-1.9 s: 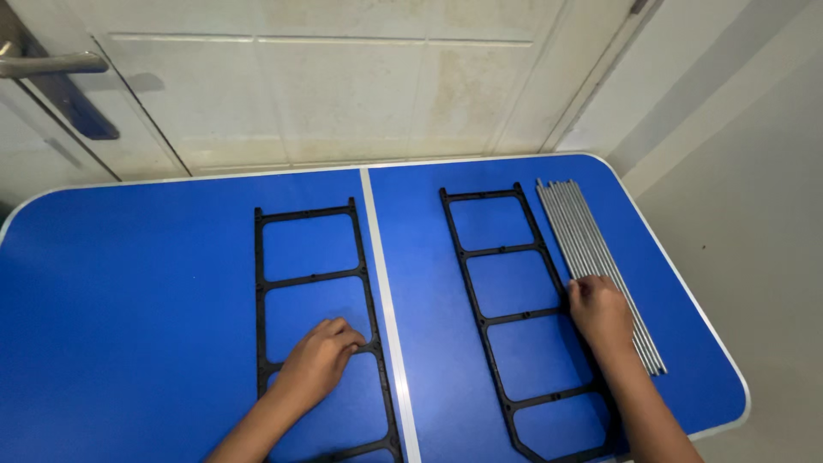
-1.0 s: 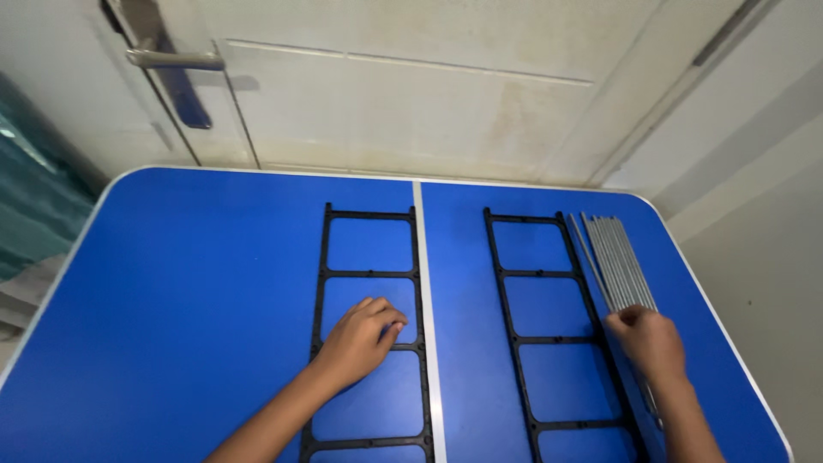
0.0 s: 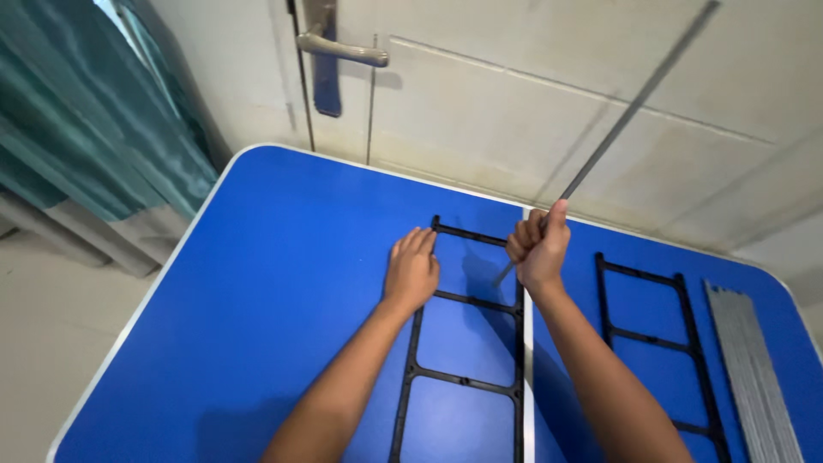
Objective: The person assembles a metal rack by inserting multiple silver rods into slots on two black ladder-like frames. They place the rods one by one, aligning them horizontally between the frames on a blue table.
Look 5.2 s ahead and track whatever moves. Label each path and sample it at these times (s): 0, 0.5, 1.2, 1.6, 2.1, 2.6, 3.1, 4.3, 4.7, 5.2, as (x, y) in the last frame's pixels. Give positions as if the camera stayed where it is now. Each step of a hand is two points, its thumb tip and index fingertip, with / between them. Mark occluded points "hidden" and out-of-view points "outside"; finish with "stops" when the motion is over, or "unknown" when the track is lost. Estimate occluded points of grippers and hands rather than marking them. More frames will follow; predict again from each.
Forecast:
silver metal rod: (604, 147) (552, 127) (494, 101) (494, 106) stops
silver metal rod: hidden hidden hidden hidden hidden (757, 413) (760, 392) (706, 203) (646, 168) (614, 139)
left hand: (434, 257)/(432, 232) (431, 259)/(429, 231) (431, 258)/(431, 230) (433, 261)/(433, 234) (429, 256)/(431, 232) (505, 292)/(518, 284) (579, 336)/(588, 330) (488, 282)/(490, 263) (474, 283)/(472, 261) (478, 286)/(477, 264)
right hand: (571, 202)/(546, 241) (524, 164)/(493, 191) (466, 170)/(454, 196) (458, 174)/(439, 191) (663, 323)/(669, 317) (719, 412)/(732, 412) (731, 395)/(738, 400) (635, 233)/(580, 261) (587, 198)/(546, 217) (551, 191)/(523, 215)

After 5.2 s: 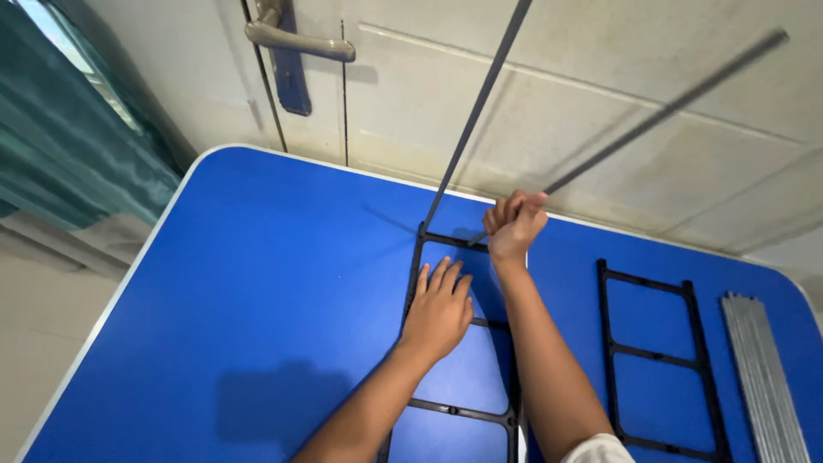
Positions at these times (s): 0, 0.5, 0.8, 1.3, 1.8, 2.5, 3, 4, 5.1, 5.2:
silver metal rod: (624, 140) (574, 113) (550, 132) stops
silver metal rod: hidden hidden hidden hidden (744, 425) (632, 366) (590, 314) (704, 176) (666, 148) (661, 147)
left hand: (469, 299)/(467, 275) (471, 304)/(470, 279) (465, 304)/(464, 279) (476, 305)/(470, 273) (524, 331)/(533, 317) (642, 370)/(648, 362) (547, 349)/(533, 330) (480, 344)/(488, 322) stops
right hand: (548, 196)/(518, 220) (514, 194)/(495, 219) (483, 207)/(475, 215) (690, 366)/(694, 360) (736, 434)/(744, 433) (658, 436)/(630, 424) (592, 359)/(584, 392) (626, 216)/(583, 236) (587, 214)/(561, 238) (582, 216)/(558, 239)

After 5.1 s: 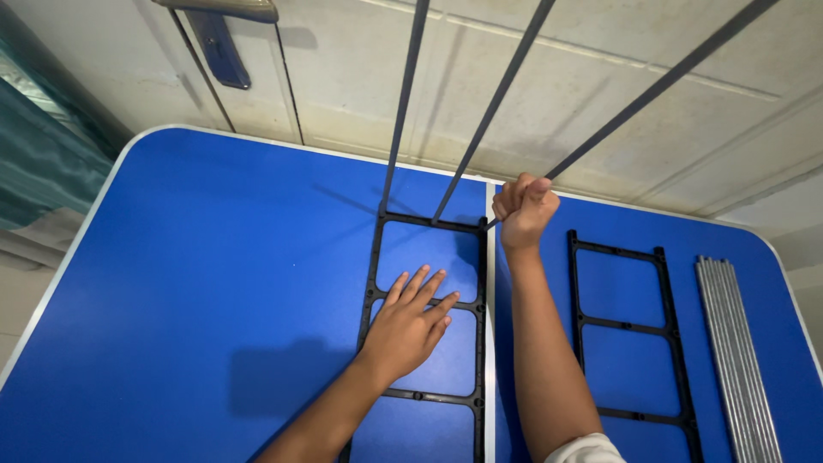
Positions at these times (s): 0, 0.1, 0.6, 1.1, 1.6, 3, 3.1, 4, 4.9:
black ladder-like frame: (418, 395) (418, 395) (418, 395) (418, 395) (418, 395) (311, 366) (306, 362) (304, 380) (299, 381)
black ladder-like frame: (637, 415) (637, 415) (637, 415) (637, 415) (637, 415) (656, 385) (656, 392) (685, 461) outside
silver metal rod: (406, 93) (406, 93) (406, 93) (406, 93) (406, 93) (529, 193) (515, 208) (520, 202) (510, 200)
silver metal rod: (499, 98) (499, 98) (499, 98) (499, 98) (499, 98) (513, 208) (508, 216) (502, 226) (479, 217)
silver metal rod: (630, 109) (625, 109) (616, 105) (603, 96) (562, 103) (518, 231) (499, 234) (501, 258) (475, 243)
left hand: (449, 318)/(457, 295) (449, 318)/(457, 295) (449, 318)/(457, 295) (447, 321)/(457, 297) (431, 298)/(431, 277) (348, 205)/(338, 193) (348, 202)/(338, 189) (353, 234)/(377, 185) (557, 317)/(566, 301)
right hand: (550, 184)/(527, 210) (545, 187)/(524, 211) (536, 187)/(517, 211) (539, 180)/(519, 206) (525, 252)/(532, 234) (713, 362)/(715, 348) (715, 369)/(715, 354) (709, 413)/(717, 375) (664, 409)/(663, 385)

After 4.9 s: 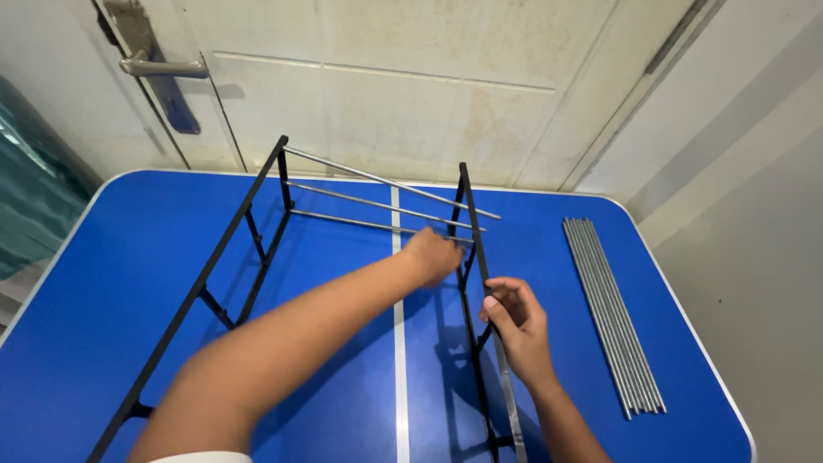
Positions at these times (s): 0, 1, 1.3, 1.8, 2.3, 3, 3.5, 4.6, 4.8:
black ladder-like frame: (484, 337) (523, 359) (533, 368) (534, 372) (529, 369) (523, 367) stops
silver metal rod: (382, 226) (390, 228) (389, 224) (386, 217) (383, 212) (382, 210) (381, 209) stops
left hand: (442, 269)/(450, 259) (505, 286)/(499, 283) (488, 280)/(487, 262) (470, 246)/(473, 240) (468, 242)/(470, 238) (467, 242)/(467, 216) (469, 241)/(466, 208) (462, 212)/(465, 213) (462, 212)/(465, 212)
right hand: (488, 301)/(489, 286) (482, 243)/(482, 232) (483, 242)/(484, 235) (488, 245)/(486, 233) (487, 241)/(488, 235) (485, 240)/(484, 231) (482, 240)/(481, 232) (485, 231)/(495, 222) (485, 230)/(492, 223)

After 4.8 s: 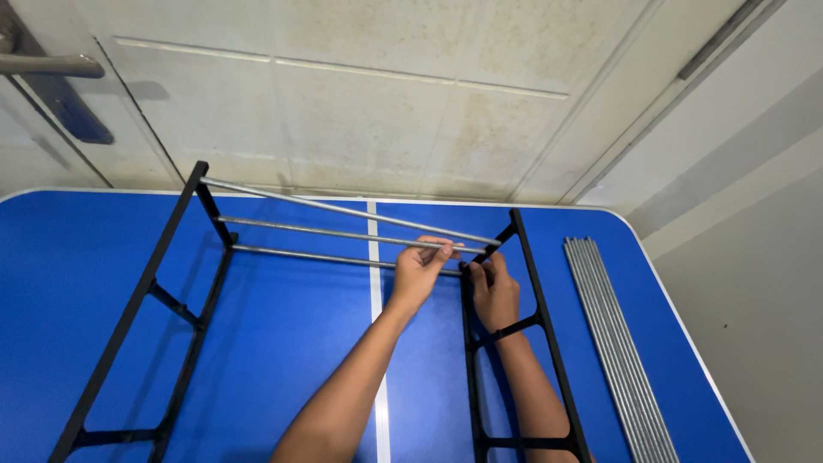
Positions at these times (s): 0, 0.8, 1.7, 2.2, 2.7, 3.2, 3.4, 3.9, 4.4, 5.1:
silver metal rod: (351, 212) (351, 212) (351, 212) (356, 216) (348, 210) (341, 209) (342, 208) (344, 206) (346, 203) (329, 217)
left hand: (448, 246)/(451, 245) (451, 249)/(453, 246) (465, 252)/(474, 263) (456, 228)/(474, 230) (456, 220)/(472, 222) (449, 214)/(464, 219) (448, 214)/(462, 218) (447, 212)/(462, 219) (449, 211)/(464, 218) (453, 217)/(475, 234)
right hand: (474, 264)/(481, 255) (472, 265)/(481, 258) (483, 262)/(487, 246) (551, 245)/(521, 239) (520, 258)/(520, 241) (519, 259)/(516, 243) (519, 258)/(516, 242) (520, 259)/(515, 243) (514, 260)/(513, 246) (503, 261)/(508, 245)

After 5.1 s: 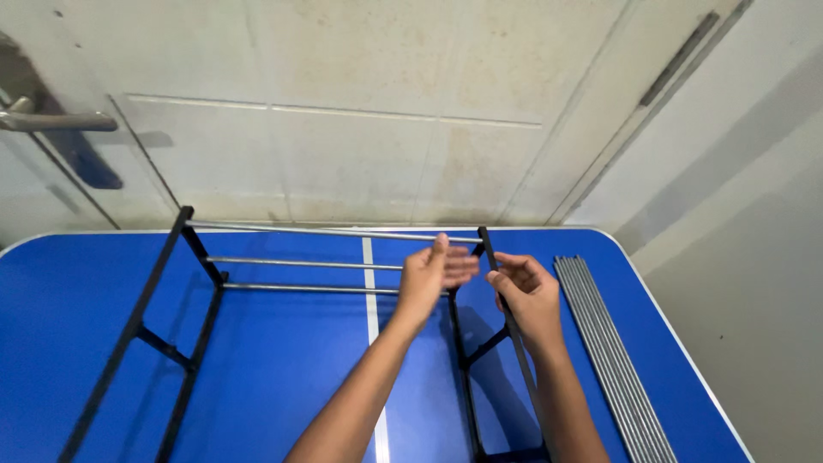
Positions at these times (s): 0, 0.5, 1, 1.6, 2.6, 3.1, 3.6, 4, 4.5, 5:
black ladder-like frame: (118, 460) (118, 460) outside outside (201, 461) (233, 398) (231, 401) (235, 358) (211, 365) (211, 365)
black ladder-like frame: (517, 454) (520, 454) (514, 447) (518, 443) (540, 410) (532, 380) (512, 354) (510, 342) stops
left hand: (443, 238)/(465, 253) (278, 66)/(284, 88) (200, 246)/(200, 218) (186, 264)/(229, 255) (236, 267)/(241, 300) (207, 314)/(235, 299) (237, 352)/(257, 347) (232, 326)/(250, 336) (103, 366)/(126, 365) outside
right hand: (492, 276)/(495, 261) (499, 274)/(493, 243) (502, 270)/(495, 237) (507, 268)/(482, 248) (488, 273)/(475, 265) (520, 308)/(500, 300) (485, 336)/(481, 331) (495, 325)/(482, 328) (582, 355)/(589, 345) (573, 373)/(582, 376)

